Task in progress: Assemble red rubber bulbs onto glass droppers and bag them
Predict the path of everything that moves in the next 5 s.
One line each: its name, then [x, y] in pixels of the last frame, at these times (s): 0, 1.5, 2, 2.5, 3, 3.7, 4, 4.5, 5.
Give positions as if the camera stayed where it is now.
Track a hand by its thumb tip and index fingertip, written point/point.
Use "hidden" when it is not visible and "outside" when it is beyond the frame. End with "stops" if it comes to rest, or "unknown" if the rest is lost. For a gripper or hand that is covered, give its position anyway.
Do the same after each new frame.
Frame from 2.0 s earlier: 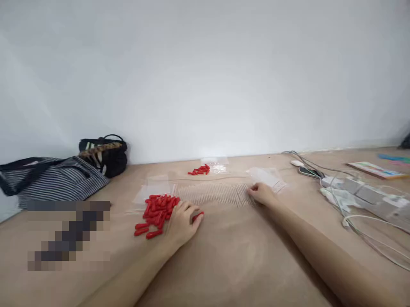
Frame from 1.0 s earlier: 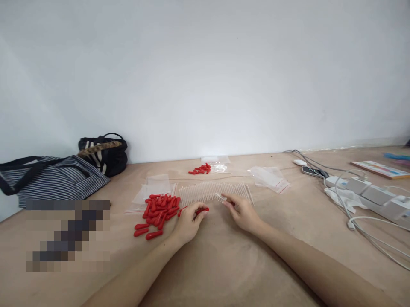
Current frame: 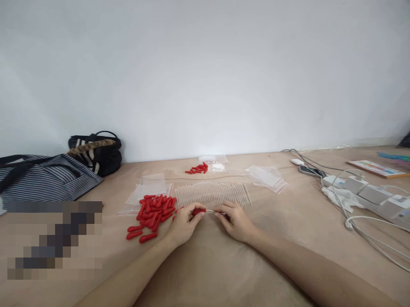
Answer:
red rubber bulb: [199, 211] [201, 219] [200, 214] [200, 214] [252, 180] stops
glass dropper tube: [214, 212] [213, 219] [215, 213] [215, 213] [260, 189] [258, 191] [258, 193] stops
red rubber bulb: hidden hidden hidden hidden hidden [179, 217] [183, 209] [199, 212] [200, 212]
glass dropper tube: hidden hidden hidden hidden hidden [246, 195] [246, 195] [225, 199] [215, 210]
left hand: [204, 213]/[206, 212] [209, 221]/[212, 220] [206, 216]/[208, 215] [206, 216]/[207, 213] [198, 216]/[199, 219] [179, 217]/[177, 214] [184, 212]/[184, 216] [202, 214]/[205, 213] [204, 216]/[205, 213]
right hand: [217, 214]/[211, 213] [216, 219]/[209, 222] [220, 213]/[216, 216] [218, 214]/[216, 216] [256, 186]/[258, 195] [243, 192]/[248, 196] [244, 191]/[248, 199] [230, 203]/[226, 202] [222, 212]/[216, 213]

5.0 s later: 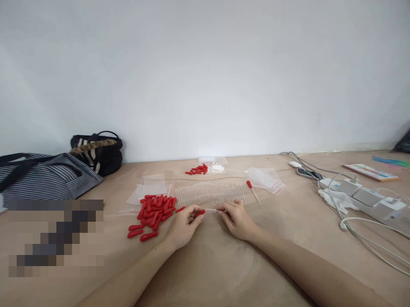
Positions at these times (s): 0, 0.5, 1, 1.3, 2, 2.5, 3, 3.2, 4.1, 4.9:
red rubber bulb: [199, 212] [198, 215] [198, 219] [200, 219] [204, 217] [202, 219] [236, 180] [245, 183] stops
glass dropper tube: [214, 211] [212, 214] [214, 217] [214, 218] [217, 214] [216, 218] [244, 188] [250, 192] hidden [252, 195]
red rubber bulb: [181, 209] [181, 209] [181, 209] [181, 209] [181, 209] [181, 209] [181, 209] [180, 209] [205, 220] [195, 218]
glass dropper tube: hidden hidden hidden hidden hidden hidden hidden [244, 196] [240, 193] [220, 213]
left hand: [203, 216]/[205, 213] [204, 217]/[206, 214] [207, 221]/[208, 218] [207, 223]/[208, 218] [208, 222]/[209, 213] [207, 221]/[208, 218] [191, 216]/[191, 207] [179, 214]/[177, 210] [203, 221]/[206, 223] [195, 220]/[198, 219]
right hand: [221, 212]/[216, 214] [217, 216]/[215, 221] [220, 217]/[217, 222] [220, 218]/[217, 222] [219, 215]/[218, 220] [217, 216]/[216, 222] [244, 189]/[243, 196] [250, 187]/[252, 195] [241, 191]/[244, 198] [226, 214]/[227, 214]

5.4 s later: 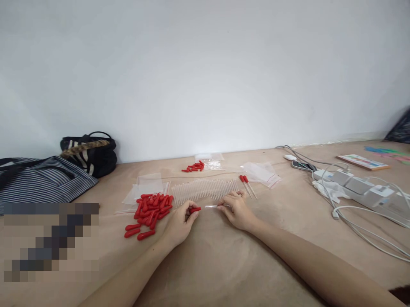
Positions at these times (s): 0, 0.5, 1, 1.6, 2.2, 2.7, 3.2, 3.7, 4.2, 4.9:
red rubber bulb: [195, 210] [197, 209] [198, 211] [198, 211] [197, 208] [198, 211] [199, 216] [200, 215] [198, 214] [233, 179]
glass dropper tube: [214, 206] [212, 208] [212, 210] [212, 210] [211, 207] [211, 210] [212, 213] [212, 213] [211, 213] [241, 186]
left hand: [197, 211]/[198, 211] [200, 211]/[201, 209] [200, 213]/[203, 212] [203, 213]/[204, 212] [203, 211]/[203, 208] [204, 213]/[204, 211] [205, 217]/[207, 214] [207, 219]/[207, 212] [205, 216]/[204, 216] [183, 209]/[181, 194]
right hand: [220, 207]/[219, 209] [217, 210]/[213, 211] [222, 210]/[211, 210] [221, 209]/[212, 209] [219, 209]/[212, 210] [222, 212]/[209, 209] [223, 213]/[208, 211] [219, 212]/[208, 212] [217, 213]/[209, 215] [239, 186]/[237, 187]

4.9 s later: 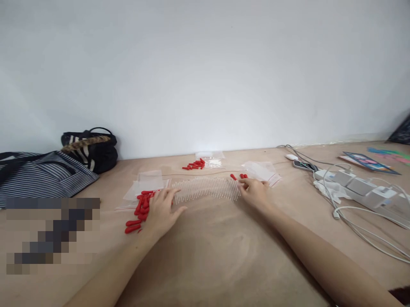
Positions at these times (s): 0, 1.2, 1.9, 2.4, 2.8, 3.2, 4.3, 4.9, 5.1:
red rubber bulb: hidden [172, 200] [200, 213] [200, 210] [198, 207] [199, 207] [199, 211] stops
glass dropper tube: hidden [237, 191] [216, 205] [217, 203] [216, 204] [214, 206] [213, 209] stops
left hand: [183, 206]/[181, 192] [172, 200]/[172, 201] [202, 214]/[206, 215] [201, 212]/[203, 213] [200, 210]/[202, 210] [201, 210]/[205, 209] [203, 211]/[206, 212] stops
right hand: [239, 185]/[237, 185] [239, 186]/[242, 194] [225, 206]/[229, 207] [219, 203]/[222, 204] [220, 206]/[217, 206] [218, 206]/[214, 208] [218, 211]/[212, 214] [215, 212]/[207, 212] [215, 210]/[211, 212]

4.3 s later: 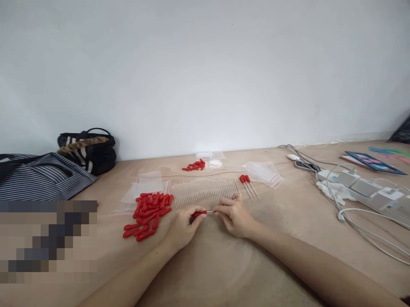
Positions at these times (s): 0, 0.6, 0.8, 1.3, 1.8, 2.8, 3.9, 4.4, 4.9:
red rubber bulb: [200, 214] [200, 217] [199, 215] [198, 214] [237, 178] stops
glass dropper tube: [214, 212] [213, 214] [213, 213] [213, 212] [245, 185] hidden [247, 190] stops
red rubber bulb: hidden hidden hidden hidden [163, 207] [195, 213] [198, 211] stops
glass dropper tube: hidden hidden hidden hidden hidden [238, 191] [215, 210] stops
left hand: [204, 214]/[207, 215] [206, 217]/[208, 216] [206, 216]/[206, 216] [206, 215]/[204, 216] [172, 209]/[169, 206] [195, 213]/[197, 217] [199, 212]/[202, 213] [201, 210]/[203, 212] [202, 209]/[202, 208]
right hand: [219, 213]/[214, 217] [216, 214]/[208, 215] [216, 213]/[213, 214] [215, 212]/[212, 215] [245, 184]/[246, 190] [242, 185]/[245, 191] [219, 209]/[220, 210] [217, 208]/[216, 211] [217, 212]/[212, 214]

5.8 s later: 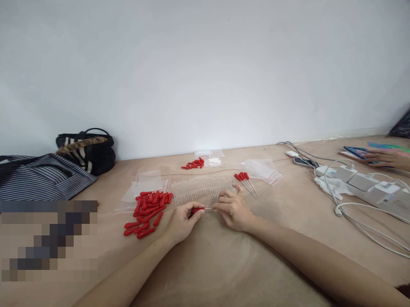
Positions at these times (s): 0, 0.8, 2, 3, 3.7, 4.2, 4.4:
red rubber bulb: [198, 209] [198, 210] [235, 179] stops
glass dropper tube: [212, 209] [212, 209] [242, 187] hidden [242, 188] stops
red rubber bulb: hidden [158, 220] [159, 212] [197, 209] [196, 207] stops
glass dropper tube: hidden hidden [234, 191] [216, 199] [212, 204] [209, 205] [209, 207]
left hand: [204, 211]/[205, 210] [205, 212]/[205, 210] [164, 212]/[158, 214] [200, 210]/[202, 211] [199, 209]/[201, 208] stops
right hand: [219, 209]/[213, 212] [215, 209]/[214, 210] [239, 183]/[243, 186] [225, 202]/[226, 202] [218, 202]/[219, 204] [215, 208]/[213, 210] [215, 209]/[212, 212]

